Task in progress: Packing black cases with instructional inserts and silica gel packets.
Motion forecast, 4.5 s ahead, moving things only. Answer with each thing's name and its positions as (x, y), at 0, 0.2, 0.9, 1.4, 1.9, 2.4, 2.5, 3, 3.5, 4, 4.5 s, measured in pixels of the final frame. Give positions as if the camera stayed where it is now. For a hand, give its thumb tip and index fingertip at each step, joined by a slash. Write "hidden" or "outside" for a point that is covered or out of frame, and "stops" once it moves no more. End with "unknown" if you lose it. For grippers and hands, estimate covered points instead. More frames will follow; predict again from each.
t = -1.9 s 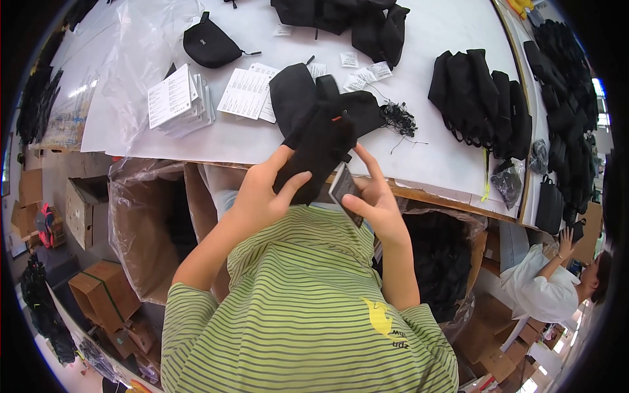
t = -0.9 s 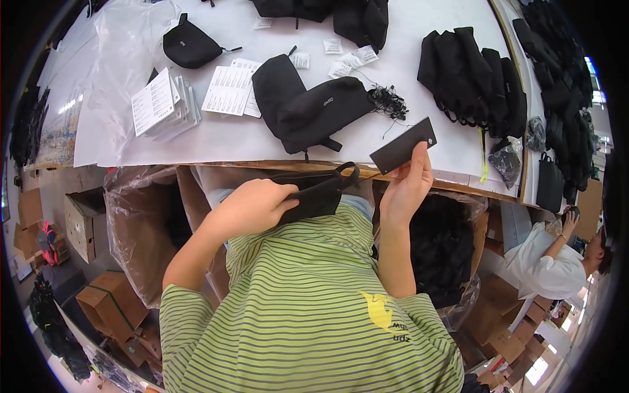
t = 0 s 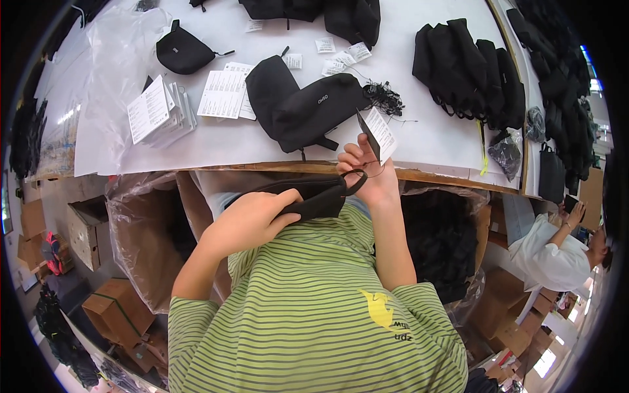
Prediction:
black zippered case: (310, 197) (308, 197) (319, 205) (324, 200) (325, 159) (280, 120) (290, 133) (317, 156) (324, 168) (316, 195) (283, 174)
left hand: (297, 220)/(295, 205) (294, 218)/(290, 203) (311, 209)/(311, 196) (294, 61)/(288, 56) (297, 150)/(289, 110) (284, 132)/(280, 116) (293, 142)/(290, 124) (325, 165)/(319, 140) (327, 166)/(327, 148) (300, 164)/(319, 137) (271, 99)/(288, 103)
right hand: (378, 138)/(365, 138) (394, 120)/(384, 123) (333, 217)/(344, 203) (353, 221)/(367, 211) (359, 196)/(365, 179) (363, 156)/(354, 157) (357, 150)/(351, 140) (363, 115)/(368, 110) (369, 117)/(376, 115) (351, 144)/(354, 142) (311, 207)/(312, 203)

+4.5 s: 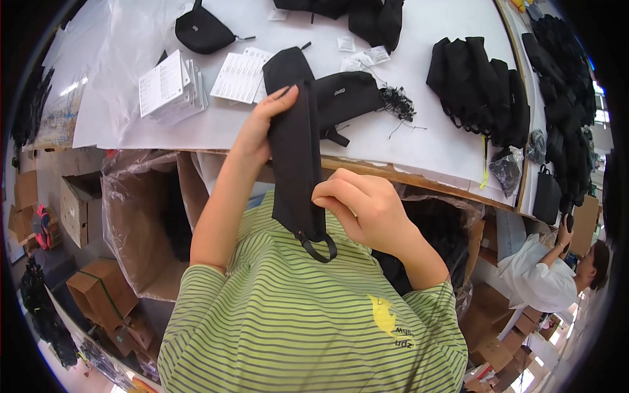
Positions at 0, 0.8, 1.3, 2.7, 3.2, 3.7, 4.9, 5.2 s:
black zippered case: (298, 162) (316, 139) (340, 141) hidden hidden hidden hidden hidden
folded instruction insert: (237, 78) (237, 78) (237, 78) (245, 74) (238, 66) (284, 107) (327, 196) (328, 207)
black tag string: hidden hidden hidden hidden hidden (461, 83) (331, 176) (336, 184)
left hand: (294, 86)/(309, 94) (253, 112)/(278, 109) (281, 140)/(280, 128) (234, 76)/(221, 57) (215, 62)/(223, 54) (251, 102)/(265, 97) (323, 170)/(331, 164) (332, 181)/(332, 181)
right hand: (323, 198)/(326, 194) (338, 193)/(345, 164) (388, 162)/(394, 145) (479, 77)/(481, 70) (478, 48)/(476, 35) (466, 71)/(475, 58) (336, 179)/(338, 172) (340, 189)/(343, 183)

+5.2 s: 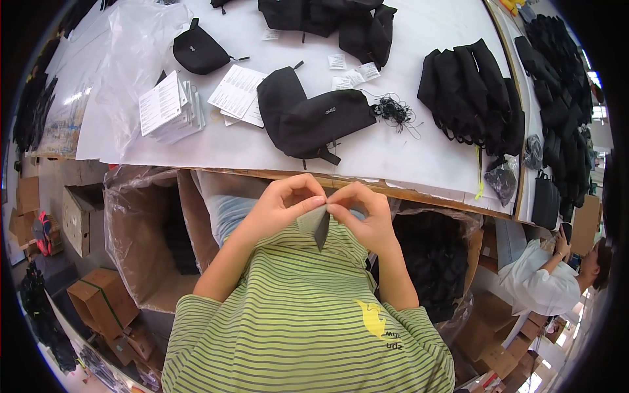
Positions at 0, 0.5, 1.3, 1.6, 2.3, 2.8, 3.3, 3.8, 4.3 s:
black zippered case: (327, 120) (327, 120) (327, 120) (327, 120) (317, 119) (264, 156) (241, 166) (235, 194) (237, 191)
black zippered case: (279, 99) (276, 98) (259, 135) (256, 137) (230, 150) stops
folded instruction insert: (316, 225) (361, 182) (309, 172) (281, 195) (393, 189) (361, 173) hidden hidden hidden
black tag string: (326, 202) (369, 177) (290, 188) (290, 182) (396, 177) (360, 173) (278, 201) (265, 196) (243, 211)
left hand: (322, 199)/(323, 199) (319, 163)/(326, 151) (280, 189)/(276, 184) (275, 185)/(276, 183) (377, 126)/(375, 116) (319, 180)/(327, 180) (262, 210)/(267, 214) (245, 191)/(219, 177) (231, 217)/(206, 214)
right hand: (331, 207)/(334, 201) (367, 190)/(366, 190) (296, 195)/(296, 189) (297, 192)/(299, 186) (404, 185)/(406, 184) (369, 182)/(371, 178) (283, 209)/(283, 201) (272, 198)/(270, 190) (255, 215)/(254, 205)

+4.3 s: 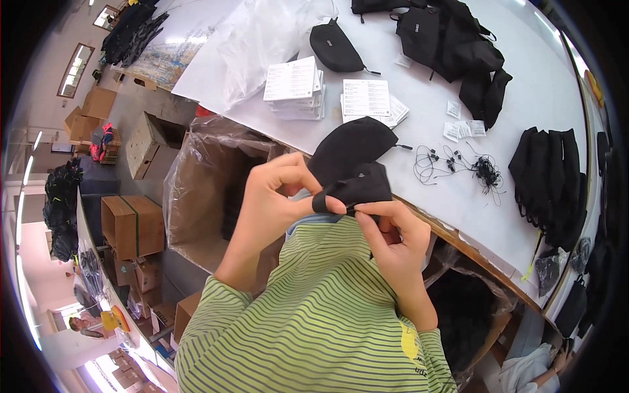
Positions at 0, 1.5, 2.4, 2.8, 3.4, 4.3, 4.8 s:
black zippered case: (356, 190) (398, 204) (398, 204) (398, 204) (409, 211) (420, 221) (421, 195)
folded instruction insert: hidden (398, 235) (379, 254) (386, 214) (403, 252) (461, 231) (415, 229)
black tag string: (352, 209) (423, 220) (384, 233) (413, 217) (434, 219) (482, 200) (434, 219)
left hand: (340, 209)/(316, 197) (372, 226)/(371, 219) (376, 237)/(375, 229) (355, 206)/(359, 192) (385, 231)/(389, 218) (398, 234)/(398, 226) (388, 206)/(381, 193)
right hand: (360, 216)/(363, 208) (424, 226)/(431, 218) (388, 228)/(393, 231) (423, 208)/(416, 216) (459, 213)/(443, 224) (512, 223)/(500, 213) (442, 229)/(442, 215)

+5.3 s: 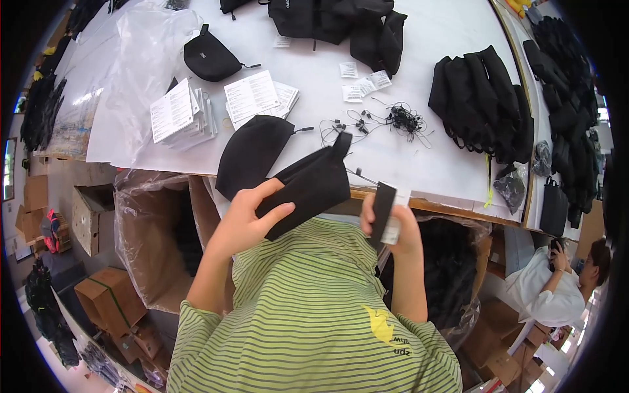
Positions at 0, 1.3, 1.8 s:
black zippered case: (308, 190) (323, 237) (325, 236)
folded instruction insert: (387, 214) (380, 160) (376, 163)
black tag string: (362, 177) (387, 200) (381, 203)
left hand: (291, 206)/(284, 196) (301, 250)/(296, 236) (303, 247)/(300, 233)
right hand: (390, 206)/(374, 198) (397, 154)/(380, 171) (392, 154)/(376, 171)

